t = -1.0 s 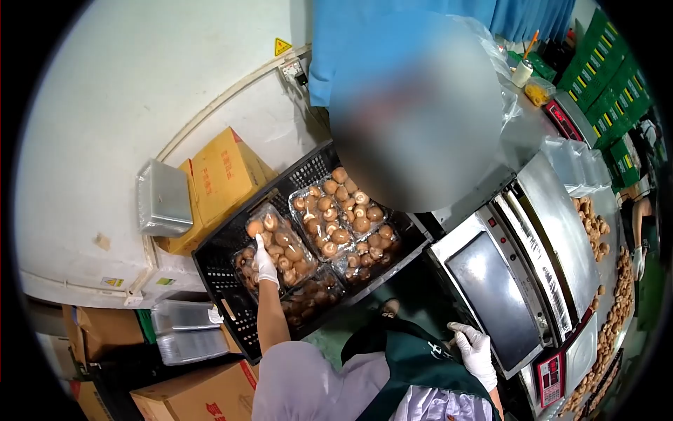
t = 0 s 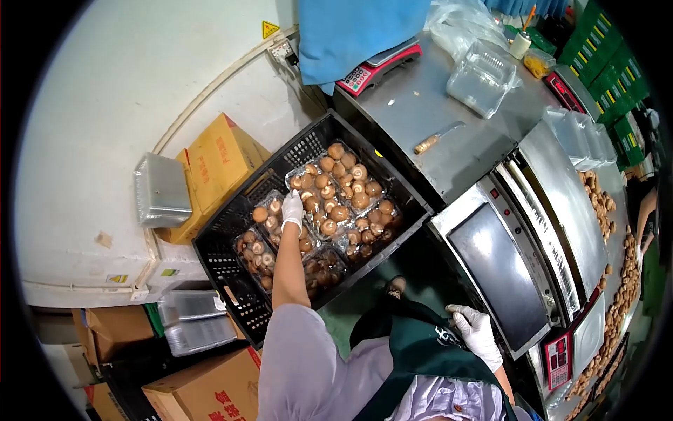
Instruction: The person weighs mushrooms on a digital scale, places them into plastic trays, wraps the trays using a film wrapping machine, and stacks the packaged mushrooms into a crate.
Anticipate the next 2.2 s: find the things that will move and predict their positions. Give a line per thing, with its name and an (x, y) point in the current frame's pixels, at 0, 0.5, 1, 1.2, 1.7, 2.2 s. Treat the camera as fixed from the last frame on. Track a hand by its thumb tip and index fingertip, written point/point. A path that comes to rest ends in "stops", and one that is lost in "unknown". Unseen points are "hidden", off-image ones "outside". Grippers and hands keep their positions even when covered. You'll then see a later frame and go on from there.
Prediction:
wrapped tray of mushrooms: (280, 224) (280, 224) (284, 229) (289, 231) (322, 213) hidden
left hand: (293, 189)/(292, 193) (293, 200)/(291, 205) (266, 226)/(266, 235) (269, 226)/(271, 239) (300, 184)/(295, 182) (551, 277)/(552, 269)
right hand: (454, 314)/(450, 308) (455, 317)/(452, 311) (456, 318)/(453, 313) (455, 319)/(452, 314) (493, 329)/(490, 319) (573, 387)/(575, 385)

